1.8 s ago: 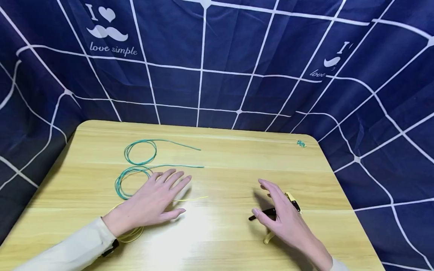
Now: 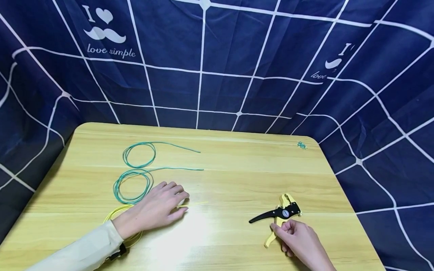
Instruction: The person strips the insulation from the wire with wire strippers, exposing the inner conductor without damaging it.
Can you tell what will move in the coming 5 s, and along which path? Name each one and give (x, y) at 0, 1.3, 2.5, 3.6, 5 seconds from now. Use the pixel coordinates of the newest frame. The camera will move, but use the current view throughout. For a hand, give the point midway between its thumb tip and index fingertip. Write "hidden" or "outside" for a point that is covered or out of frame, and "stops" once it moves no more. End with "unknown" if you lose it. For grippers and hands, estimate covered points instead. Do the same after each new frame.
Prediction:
yellow and black wire stripper: (282, 215) (272, 209) (264, 197) (253, 198) (238, 207)
coiled yellow wire: (128, 222) (127, 222) (122, 223) (116, 220) (118, 221)
right hand: (283, 233) (278, 226) (268, 205) (250, 208) (235, 223)

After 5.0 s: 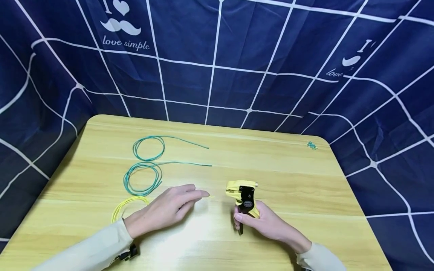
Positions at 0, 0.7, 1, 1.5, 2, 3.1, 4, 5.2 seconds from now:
yellow and black wire stripper: (247, 204) (235, 206) (233, 206) (232, 206) (232, 206) (231, 207) (229, 210) (228, 210)
left hand: (208, 199) (208, 197) (208, 199) (206, 198) (206, 198) (208, 201) (202, 207) (199, 208)
right hand: (243, 220) (235, 224) (234, 225) (233, 225) (233, 224) (232, 225) (229, 228) (227, 227)

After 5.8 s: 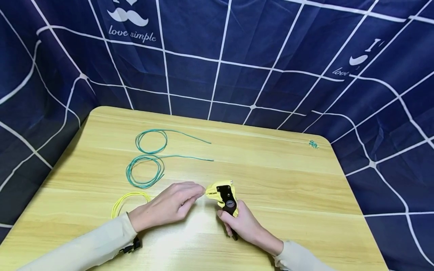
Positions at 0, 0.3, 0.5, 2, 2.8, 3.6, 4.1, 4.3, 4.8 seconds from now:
yellow and black wire stripper: (229, 203) (229, 203) (228, 203) (239, 203) (257, 201) (259, 197) stops
left hand: (204, 200) (203, 199) (205, 197) (208, 196) (208, 198) (202, 188) (197, 159) (196, 155) (196, 151)
right hand: (227, 221) (225, 219) (225, 220) (239, 203) (258, 199) (263, 196) (261, 197) stops

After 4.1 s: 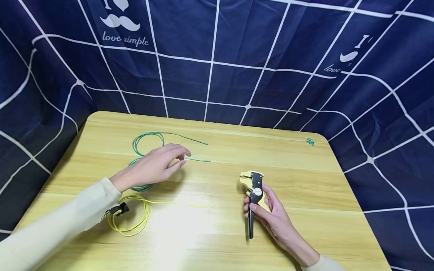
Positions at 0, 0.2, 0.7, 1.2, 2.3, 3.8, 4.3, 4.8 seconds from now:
yellow and black wire stripper: (256, 196) (256, 196) (254, 196) (254, 195) (252, 193) (259, 182) (253, 183) (248, 177)
left hand: (193, 159) (192, 156) (192, 152) (192, 155) (188, 159) (199, 155) stops
right hand: (258, 196) (258, 195) (256, 195) (256, 196) (254, 194) (252, 187) (244, 193) (243, 188)

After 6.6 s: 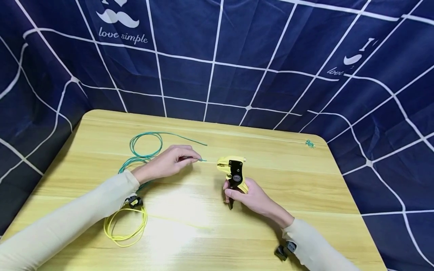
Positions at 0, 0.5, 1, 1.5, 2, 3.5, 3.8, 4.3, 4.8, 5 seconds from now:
yellow and black wire stripper: (236, 178) (229, 176) (228, 175) stops
right hand: (231, 193) (226, 192) (226, 189) (224, 189) (223, 188) (222, 189) (222, 190) (221, 191) (223, 190) (222, 188)

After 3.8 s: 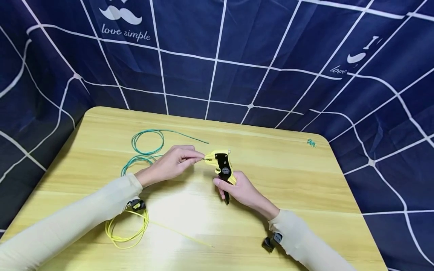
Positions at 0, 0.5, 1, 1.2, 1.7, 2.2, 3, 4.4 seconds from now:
yellow and black wire stripper: (224, 172) (225, 173) (226, 173) (226, 172) (228, 172) (233, 175) (238, 180) (239, 182)
coiled green wire: (140, 169) (138, 172) (139, 171) (138, 171) (138, 171) (138, 172) (137, 172) (140, 179)
left hand: (208, 159) (209, 164) (208, 164) (208, 163) (209, 162) (209, 166) (207, 171) (201, 159)
right hand: (224, 188) (222, 189) (224, 188) (224, 186) (225, 184) (232, 180) (241, 181) (243, 183)

